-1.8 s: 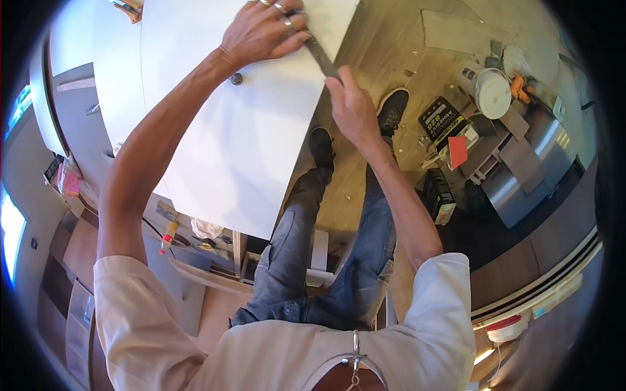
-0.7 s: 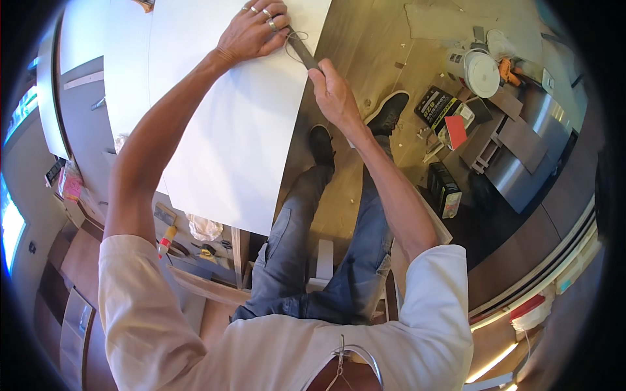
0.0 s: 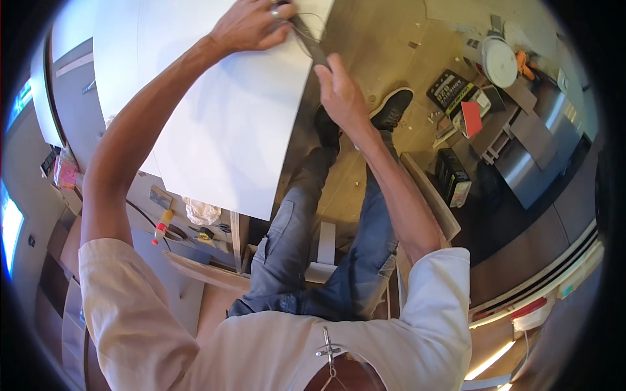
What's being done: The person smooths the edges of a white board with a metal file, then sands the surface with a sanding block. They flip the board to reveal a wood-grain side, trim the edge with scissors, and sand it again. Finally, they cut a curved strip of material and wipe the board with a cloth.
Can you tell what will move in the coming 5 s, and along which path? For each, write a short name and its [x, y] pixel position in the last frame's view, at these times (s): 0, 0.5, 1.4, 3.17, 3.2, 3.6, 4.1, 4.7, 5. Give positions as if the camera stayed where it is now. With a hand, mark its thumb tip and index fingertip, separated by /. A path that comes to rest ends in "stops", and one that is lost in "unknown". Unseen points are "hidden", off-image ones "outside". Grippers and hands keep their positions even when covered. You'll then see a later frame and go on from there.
flat metal file: [314, 49] [330, 66] [321, 76] [298, 131] [297, 131] [282, 137] [295, 151] [289, 161] [288, 164]
thin curled strip of edge trimming: [307, 29] [311, 41] [274, 85] [261, 129] [261, 132] [258, 140] [255, 148] [251, 161] [261, 162]
left hand: [282, 25]/[293, 11] [292, 49]/[305, 14] [273, 66]/[288, 37] [261, 125]/[273, 104] [262, 132]/[273, 109] [262, 117]/[253, 114] [266, 147]/[272, 132] [258, 158]/[266, 143] [265, 159]/[264, 149]
right hand: [318, 67]/[327, 68] [340, 97]/[345, 101] [335, 112]/[341, 114] [309, 157]/[316, 158] [309, 161]/[317, 161] [289, 158]/[298, 158] [304, 177]/[312, 176] [300, 185]/[308, 182] [295, 187]/[302, 185]

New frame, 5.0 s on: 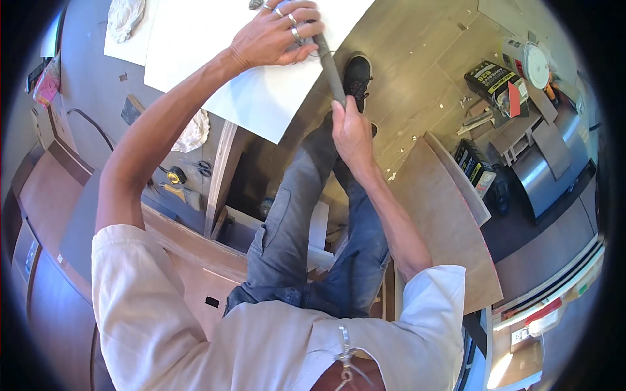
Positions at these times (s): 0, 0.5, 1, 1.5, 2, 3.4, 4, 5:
flat metal file: [331, 72] [325, 91] [302, 91] [311, 110] [300, 113] [276, 127] [269, 139] [439, 218]
thin curled strip of edge trimming: [305, 47] [286, 73] [293, 74] [283, 95] [272, 114] [247, 118] [246, 130] hidden
left hand: [310, 47]/[320, 27] [288, 68]/[311, 50] [287, 53]/[296, 38] [279, 79]/[301, 68] [269, 91]/[290, 77] [253, 125]/[268, 97] [253, 126]/[247, 112] [455, 163]/[462, 135]
right hand: [333, 103]/[339, 108] [333, 120]/[341, 123] [305, 115]/[313, 119] [313, 138]/[320, 142] [304, 144]/[311, 145] [285, 152]/[294, 154] [273, 158]/[282, 159] [419, 230]/[412, 230]

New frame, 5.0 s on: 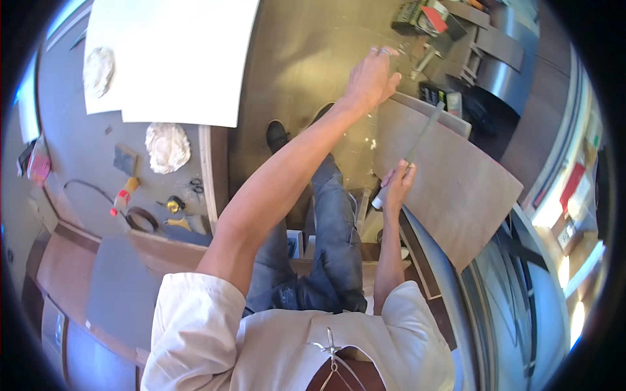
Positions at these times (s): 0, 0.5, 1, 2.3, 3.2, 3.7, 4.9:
flat metal file: [418, 145] [256, 130] [249, 99] [242, 106] [267, 62] [272, 75] outside
left hand: [398, 81]/[393, 57] [154, 58]/[148, 53] [160, 58]/[149, 50] [162, 55]/[150, 48] [163, 57]/[150, 49] [161, 67]/[150, 58] [160, 75]/[152, 59]
right hand: [405, 163]/[399, 167] [280, 146]/[287, 145] [268, 117]/[279, 121] [264, 125]/[275, 126] [285, 83]/[295, 92] [291, 78]/[305, 88] [322, 4]/[332, 11]

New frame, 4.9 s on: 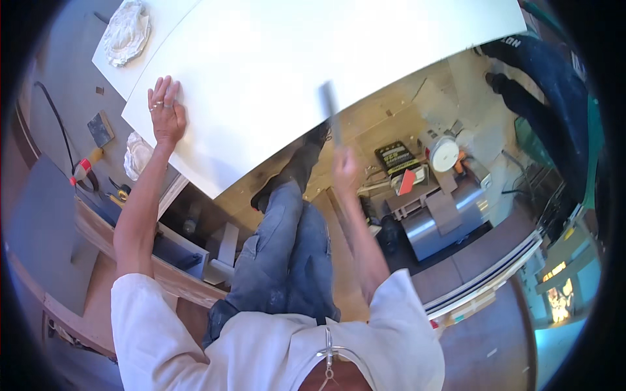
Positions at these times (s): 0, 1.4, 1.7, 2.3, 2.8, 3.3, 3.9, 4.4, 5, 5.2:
flat metal file: [334, 119] [422, 66] [426, 57] [483, 38] [519, 31] [521, 30] [486, 43] [491, 36] [512, 35] [469, 29]
left hand: [175, 101]/[178, 80] outside outside outside unknown
right hand: [337, 151]/[339, 154] [425, 94]/[420, 107] [438, 83]/[434, 92] [487, 59]/[482, 68] [518, 40]/[511, 47] [519, 45]/[513, 52] [496, 58]/[490, 67] [492, 52]/[484, 59] [510, 38]/[498, 41] [479, 52]/[471, 56]

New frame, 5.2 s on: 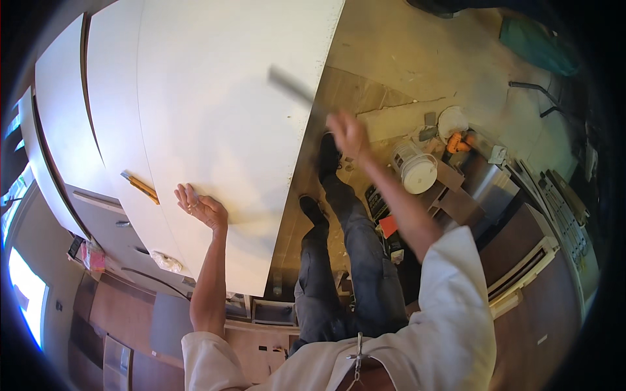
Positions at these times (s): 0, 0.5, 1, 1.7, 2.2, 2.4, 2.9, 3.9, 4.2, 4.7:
flat metal file: [303, 95] [296, 81] [287, 122] [255, 231] [222, 290] [211, 286] hidden hidden hidden hidden
dark square sanding block: [192, 282] [192, 282] [192, 282] [192, 282] [192, 282] [192, 282] [191, 277] [210, 295] [260, 269] [281, 186]
left hand: [200, 196]/[189, 183] [199, 194]/[187, 181] [200, 191]/[188, 177] [262, 257]/[262, 245] [224, 293]/[226, 288] [222, 290]/[224, 287] [196, 272]/[189, 276] [222, 293]/[204, 277] [237, 258]/[221, 239] [213, 141]/[197, 129]
right hand: [330, 117]/[334, 120] [320, 111]/[322, 115] [307, 152]/[314, 155] [268, 245]/[271, 246] [219, 284]/[221, 281] [229, 285]/[232, 283] [239, 296]/[239, 293] [208, 304]/[199, 273] [257, 268]/[265, 229] [259, 186]/[294, 156]

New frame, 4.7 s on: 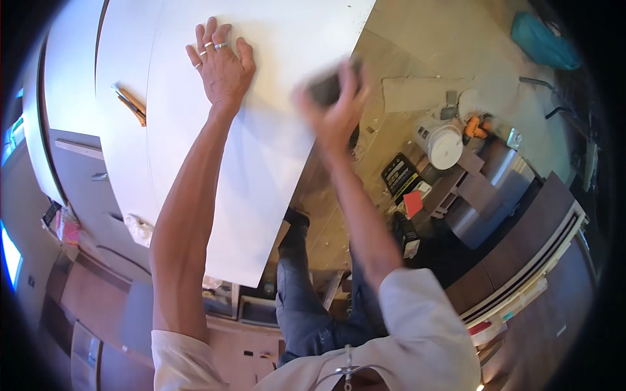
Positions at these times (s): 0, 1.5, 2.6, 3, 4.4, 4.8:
dark square sanding block: [331, 85] outside outside [372, 34] [284, 223] [275, 251]
left hand: [244, 40]/[229, 23] [243, 60]/[237, 33] [245, 53]/[238, 30] [243, 49]/[236, 28] [202, 224]/[194, 213] [202, 223]/[194, 212]
right hand: [295, 92]/[346, 62] outside outside [345, 29]/[392, 18] [270, 211]/[304, 197] [262, 239]/[292, 226]

